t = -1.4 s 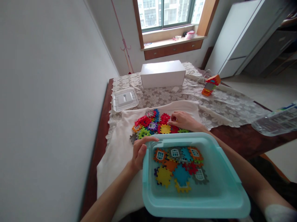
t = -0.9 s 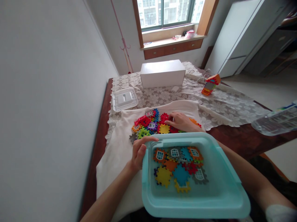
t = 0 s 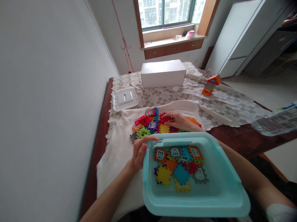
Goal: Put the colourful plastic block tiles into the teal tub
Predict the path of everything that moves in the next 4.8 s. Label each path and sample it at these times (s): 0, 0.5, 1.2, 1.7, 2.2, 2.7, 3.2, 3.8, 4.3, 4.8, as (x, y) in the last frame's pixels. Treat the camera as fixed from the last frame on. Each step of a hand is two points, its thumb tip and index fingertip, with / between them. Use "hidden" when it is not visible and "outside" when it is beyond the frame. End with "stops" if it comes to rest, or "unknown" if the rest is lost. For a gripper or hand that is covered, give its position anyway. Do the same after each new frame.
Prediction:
bunch of red tiles: (165, 119) (173, 122) (167, 159) stops
yellow and red tiles: (164, 129) (164, 129) (164, 129) (166, 122) (168, 121) (167, 120) (168, 117) (178, 115) (188, 148) (195, 152)
right hand: (165, 123)/(161, 120) (179, 108)/(171, 118) (163, 127)/(161, 113) (166, 121)/(164, 113) (167, 123)/(162, 115) (166, 124)/(161, 116) (167, 121)/(163, 114) (178, 116)/(176, 110) (186, 126)/(171, 124) (167, 125)/(168, 124)

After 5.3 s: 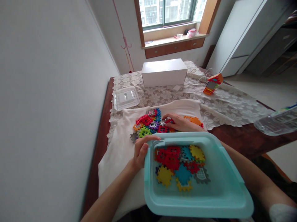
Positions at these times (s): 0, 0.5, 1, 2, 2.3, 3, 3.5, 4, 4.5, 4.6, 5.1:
teal plastic tub: (196, 175) (195, 174) (196, 175) (195, 173) (197, 178) (199, 182) stops
bunch of red tiles: (168, 159) (168, 159) (168, 159) (168, 159) (169, 167) (172, 180) (171, 175) (170, 171) hidden hidden hidden
grey window tile and red tile: (165, 122) (167, 122) (169, 121) (178, 146) (176, 153) (173, 163) (173, 159) (172, 156) hidden hidden hidden
red and blue tiles: hidden hidden hidden (163, 129) (163, 129) (167, 123) (168, 124) (173, 121) (167, 179) (165, 175) (164, 178)
orange and yellow tiles: hidden hidden hidden hidden hidden (170, 133) (170, 133) (170, 133) (170, 133) (170, 133) (169, 125)
left hand: (147, 144)/(159, 141) (147, 144)/(159, 142) (147, 144)/(159, 142) (148, 143)/(159, 141) (152, 146)/(157, 142) (159, 156)/(166, 146) (154, 155)/(168, 144) (156, 151)/(167, 139) stops
right hand: (165, 125)/(162, 120) (166, 126)/(162, 117) (166, 125)/(165, 123) (189, 131)/(180, 136) (164, 122)/(163, 121) (164, 124)/(163, 122) (164, 128)/(161, 120) (172, 120)/(171, 117) (168, 120)/(167, 120) (167, 126)/(166, 120) (169, 119)/(169, 118)

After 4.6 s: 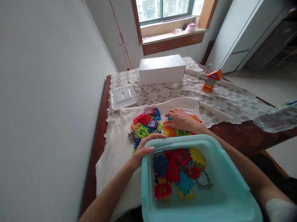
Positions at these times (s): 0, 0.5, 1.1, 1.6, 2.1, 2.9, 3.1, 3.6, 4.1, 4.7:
orange and yellow tiles: (168, 129) (166, 125) (166, 122) (174, 126) (173, 172) (173, 177) stops
purple window tile and blue tile: hidden hidden hidden (152, 125) (152, 125) (159, 127) (160, 127) (166, 124) (171, 119) (177, 116)
right hand: (165, 125)/(165, 119) (167, 118)/(167, 117) (167, 125)/(168, 123) (185, 134)/(177, 126) (163, 126)/(158, 118) (162, 129)/(155, 127) (162, 130)/(156, 128) (164, 127)/(165, 125) (168, 120)/(168, 121) (172, 114)/(172, 115)

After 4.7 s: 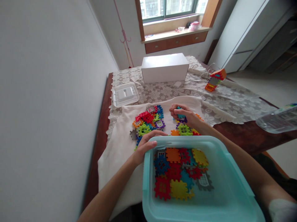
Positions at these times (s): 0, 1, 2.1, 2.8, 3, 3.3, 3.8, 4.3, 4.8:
purple window tile and blue tile: (180, 114) (189, 154) stops
orange and red tiles: hidden hidden hidden (188, 114) (195, 121) (194, 123) (181, 113) (180, 116) (179, 112)
right hand: (174, 112)/(175, 113) (177, 119)/(174, 110) (178, 119)/(173, 116) (188, 114)/(186, 114) (196, 125)/(190, 120) (194, 127)/(193, 122) (176, 113)/(176, 113) (181, 122)/(172, 113) (179, 112)/(177, 107)

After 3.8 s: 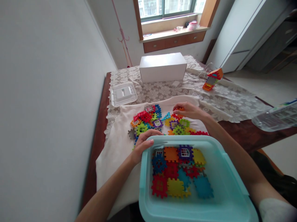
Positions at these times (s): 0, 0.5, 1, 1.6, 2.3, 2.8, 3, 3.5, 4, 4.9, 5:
orange and red tiles: (179, 112) (178, 116) (177, 111) (193, 175) (194, 177) stops
yellow, orange and purple tiles: (172, 123) (172, 123) (172, 123) (172, 123) (171, 118) (183, 143) (186, 147) (198, 160) stops
purple window tiles and blue triangle: hidden hidden hidden hidden hidden hidden hidden (172, 115) (169, 119) (160, 124) (161, 124)
right hand: (174, 112)/(174, 113) (178, 121)/(170, 113) (176, 111)/(175, 107) (171, 121)/(174, 118) (168, 116)/(171, 113) (183, 137)/(174, 135) (183, 139)/(173, 139) (167, 112)/(167, 113) (167, 124)/(163, 121) (162, 127)/(155, 124) (162, 127)/(157, 124)

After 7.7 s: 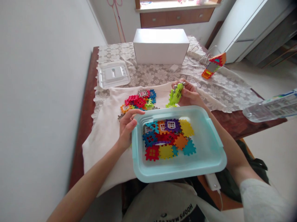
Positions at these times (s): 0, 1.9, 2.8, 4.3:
teal plastic tub: (178, 143) hidden (163, 142) (165, 141)
red and blue tiles: (151, 146) hidden (138, 148) (145, 143)
purple window tiles and blue triangle: (167, 129) hidden (149, 144) (154, 139)
bunch of lime green tiles: (175, 95) hidden (165, 150) (170, 146)

